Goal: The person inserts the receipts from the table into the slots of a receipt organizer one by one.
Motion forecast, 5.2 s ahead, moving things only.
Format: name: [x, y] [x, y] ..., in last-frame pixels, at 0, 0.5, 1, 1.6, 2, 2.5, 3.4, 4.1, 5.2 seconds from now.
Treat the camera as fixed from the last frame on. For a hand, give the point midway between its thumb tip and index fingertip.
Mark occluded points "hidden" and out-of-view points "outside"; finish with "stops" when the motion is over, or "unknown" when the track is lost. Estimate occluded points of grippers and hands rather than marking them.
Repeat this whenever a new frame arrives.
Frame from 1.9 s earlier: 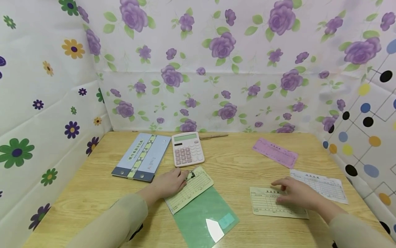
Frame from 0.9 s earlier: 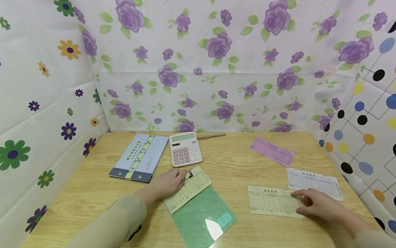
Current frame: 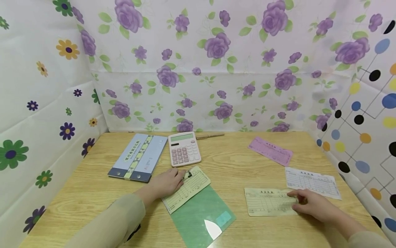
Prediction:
yellow receipt: [272, 202] [269, 199] [263, 190] [237, 183] [213, 189] [195, 197] [188, 198] [185, 192] [186, 189]
right hand: [282, 198] [279, 188] [272, 177] [246, 170] [221, 173] [203, 177] [194, 183] [194, 179] [200, 172]

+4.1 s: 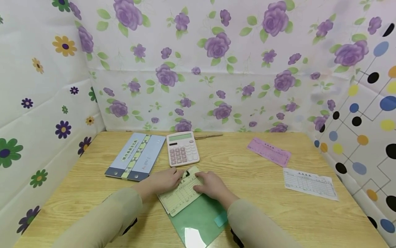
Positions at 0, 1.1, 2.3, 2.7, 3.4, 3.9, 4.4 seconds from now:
white receipt: [310, 184] [310, 184] [307, 183] [308, 184] [301, 185] [289, 183] [287, 184]
right hand: [192, 180] [199, 173] [305, 178] [312, 183] [305, 183] [293, 183] [293, 181]

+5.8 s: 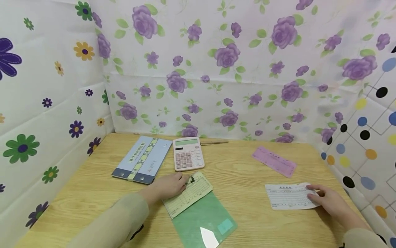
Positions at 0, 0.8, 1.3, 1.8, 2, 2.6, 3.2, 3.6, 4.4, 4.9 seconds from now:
white receipt: [292, 196] [258, 181] [230, 183] [210, 196] [201, 199] [195, 202] [191, 202] [188, 200] [187, 195] [189, 194]
right hand: [301, 188] [269, 171] [240, 171] [218, 178] [211, 181] [202, 184] [197, 187] [195, 186] [194, 181] [219, 174]

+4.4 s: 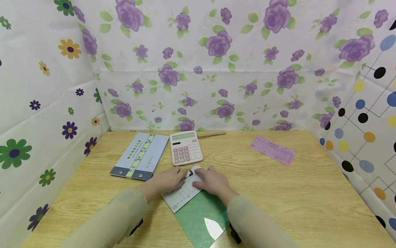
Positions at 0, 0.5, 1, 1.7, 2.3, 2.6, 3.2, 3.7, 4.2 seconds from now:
pink receipt: [273, 150] [273, 150] [273, 150] [270, 153] [255, 167] [254, 171] stops
right hand: [192, 176] [217, 167] [256, 155] [272, 160] [261, 169] [263, 169] stops

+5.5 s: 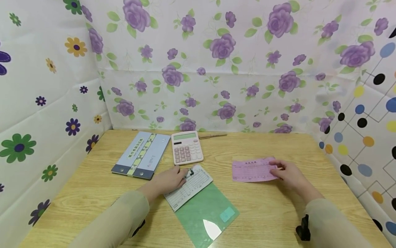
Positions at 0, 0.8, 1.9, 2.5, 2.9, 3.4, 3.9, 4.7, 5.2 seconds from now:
pink receipt: [255, 170] [232, 175] [193, 193] [188, 194] [186, 191] [186, 188] [187, 188] [207, 180] [230, 176]
green translucent clipboard: [201, 207] [201, 207] [202, 210] [201, 208] [199, 207] [200, 207] [202, 206] [218, 203] [235, 198]
right hand: [265, 165] [241, 164] [202, 176] [195, 180] [194, 179] [193, 175] [195, 176] [218, 174] [239, 174]

